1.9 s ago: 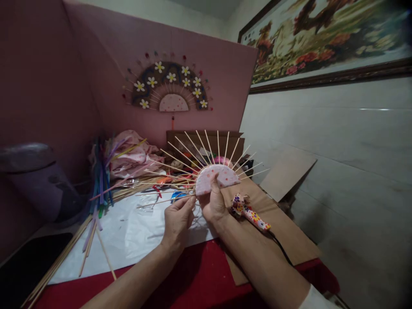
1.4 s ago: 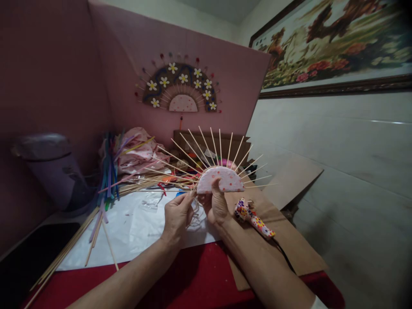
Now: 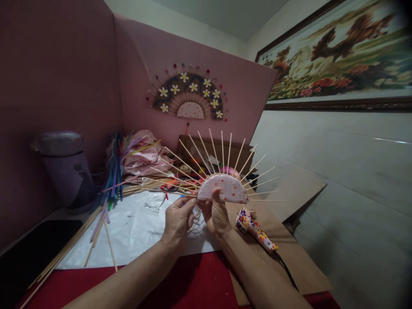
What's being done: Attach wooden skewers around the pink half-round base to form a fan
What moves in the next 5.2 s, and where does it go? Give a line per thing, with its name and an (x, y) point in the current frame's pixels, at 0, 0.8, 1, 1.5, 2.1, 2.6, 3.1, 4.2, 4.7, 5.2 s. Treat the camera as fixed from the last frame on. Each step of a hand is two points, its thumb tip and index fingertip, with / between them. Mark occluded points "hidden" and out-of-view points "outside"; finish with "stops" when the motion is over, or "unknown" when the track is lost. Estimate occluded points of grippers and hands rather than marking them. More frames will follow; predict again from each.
left hand: (198, 197)/(195, 201) (197, 199)/(198, 201) (192, 199)/(193, 200) (191, 198)/(189, 199) (191, 199)/(190, 201) (186, 199)/(188, 203) (187, 200)/(190, 202) (191, 201)/(192, 202) (188, 199)/(188, 201) (188, 196)/(187, 197)
right hand: (217, 187)/(210, 190) (218, 188)/(208, 195) (213, 189)/(206, 195) (204, 191)/(202, 197) (203, 192)/(200, 195) (201, 193)/(200, 197) (200, 193)/(199, 197) (202, 193)/(201, 197) (200, 194)/(199, 198) (201, 193)/(197, 196)

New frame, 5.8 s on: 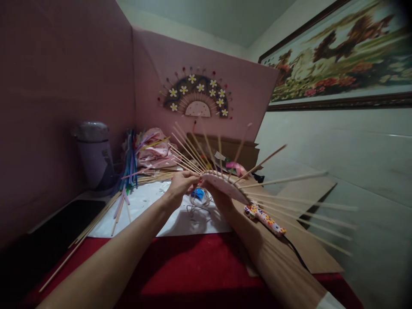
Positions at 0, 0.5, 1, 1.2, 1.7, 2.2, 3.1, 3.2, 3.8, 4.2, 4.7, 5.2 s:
pink half-round base with skewers: (225, 185) (216, 199) (209, 199) (200, 200) (192, 209) (203, 173) (187, 166) (187, 166) (186, 167) (188, 168) (186, 162) (174, 159)
beige twine: (200, 201) (195, 200) hidden hidden hidden (210, 199) (208, 194) (209, 194) (211, 201) (214, 198) (215, 195) (209, 191)
left hand: (202, 178)/(201, 180) (195, 174)/(205, 174) (194, 167)/(198, 172) (192, 167)/(199, 173) (190, 169)/(200, 177) (192, 180)/(193, 173) (195, 168)/(195, 166) (196, 168)/(195, 166) (194, 168)/(194, 166) (196, 170)/(198, 170) (199, 170)/(201, 169) (187, 165)/(185, 166)
right hand: (204, 184)/(206, 178) (208, 185)/(206, 168) (210, 182)/(207, 168) (214, 175)/(206, 174) (208, 179)/(207, 184) (223, 171)/(224, 173) (207, 181)/(207, 179) (207, 181)/(207, 179) (211, 180)/(208, 184) (207, 178)/(207, 183) (211, 176)/(208, 174) (218, 176)/(220, 181)

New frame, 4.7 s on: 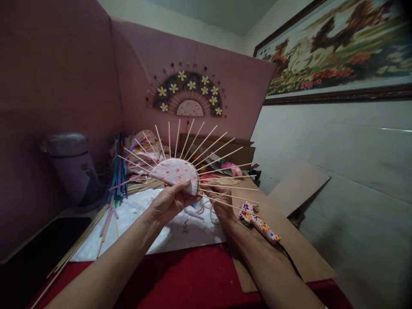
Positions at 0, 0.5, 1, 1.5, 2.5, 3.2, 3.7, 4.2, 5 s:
pink half-round base with skewers: (176, 173) (164, 169) (158, 170) (157, 167) (188, 178) (166, 169) (162, 168) (159, 167) (191, 181)
beige twine: (207, 207) (201, 202) (199, 201) (199, 202) (207, 201) stops
left hand: (190, 182)/(192, 179) (178, 175)/(176, 176) (173, 175)/(171, 175) (170, 171)/(169, 172) (195, 184)/(198, 182) (180, 174)/(179, 172) (175, 173)/(174, 171) (174, 173)/(173, 172) (193, 182)/(200, 184)
right hand: (203, 186)/(200, 184) (210, 186)/(212, 191) (235, 171)/(235, 187) (222, 178)/(229, 186) (250, 247)/(246, 239) (226, 175)/(229, 183) (230, 173)/(234, 181) (231, 173)/(234, 184) unknown

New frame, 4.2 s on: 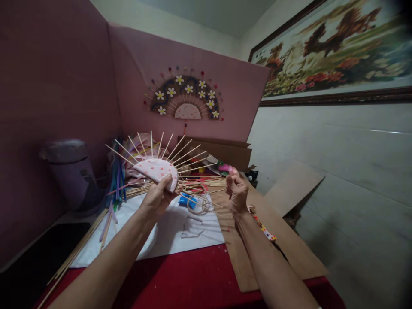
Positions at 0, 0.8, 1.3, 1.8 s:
pink half-round base with skewers: (158, 172) (190, 185) (186, 181) (165, 175)
left hand: (173, 177)/(172, 176) (192, 186)/(199, 188) (189, 184)/(198, 187) (173, 177)/(179, 178)

